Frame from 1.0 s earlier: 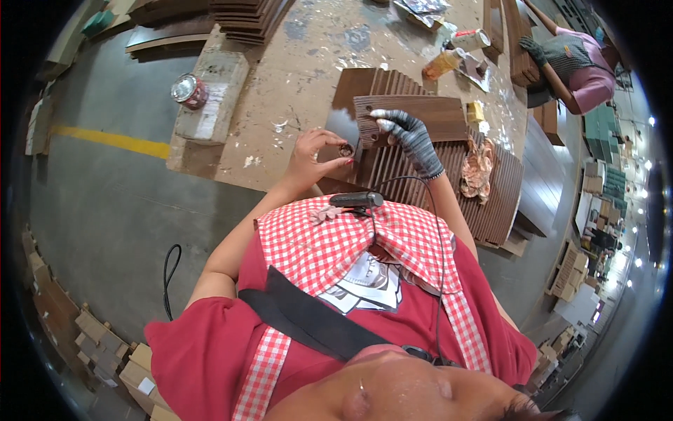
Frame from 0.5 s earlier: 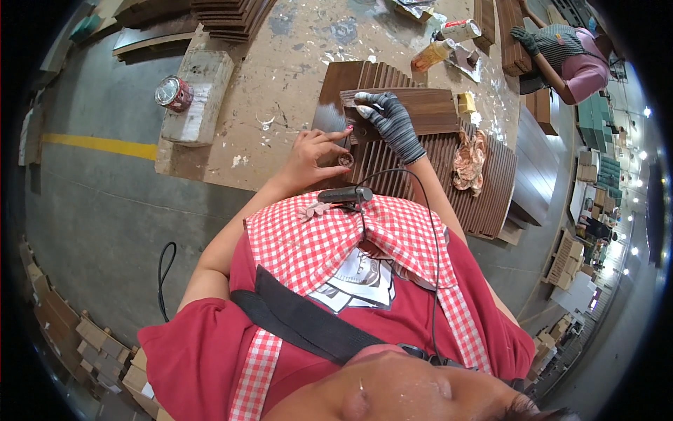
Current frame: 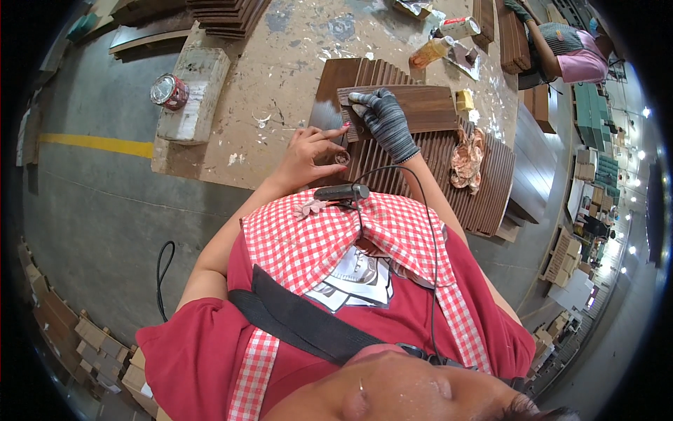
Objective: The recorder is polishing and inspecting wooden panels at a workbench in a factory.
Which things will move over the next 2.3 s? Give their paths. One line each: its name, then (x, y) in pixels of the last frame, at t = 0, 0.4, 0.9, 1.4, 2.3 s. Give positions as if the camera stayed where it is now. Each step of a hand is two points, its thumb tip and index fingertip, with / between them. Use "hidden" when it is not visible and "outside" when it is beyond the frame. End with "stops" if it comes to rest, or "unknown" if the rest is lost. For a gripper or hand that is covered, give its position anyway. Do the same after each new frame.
dark brown wooden panel with a hole: (399, 109) (398, 107) (398, 107) (415, 104) (411, 102)
small round polish cap: (342, 159) (341, 157) (330, 147) (348, 147) (348, 152)
left hand: (338, 169)/(340, 154) (337, 167)/(339, 153) (331, 158)/(329, 143) (346, 158)/(343, 143) (346, 161)/(343, 146)
right hand: (358, 108)/(356, 98) (357, 105)/(355, 96) (366, 116)/(361, 105) (378, 131)/(375, 120) (377, 123)/(375, 118)

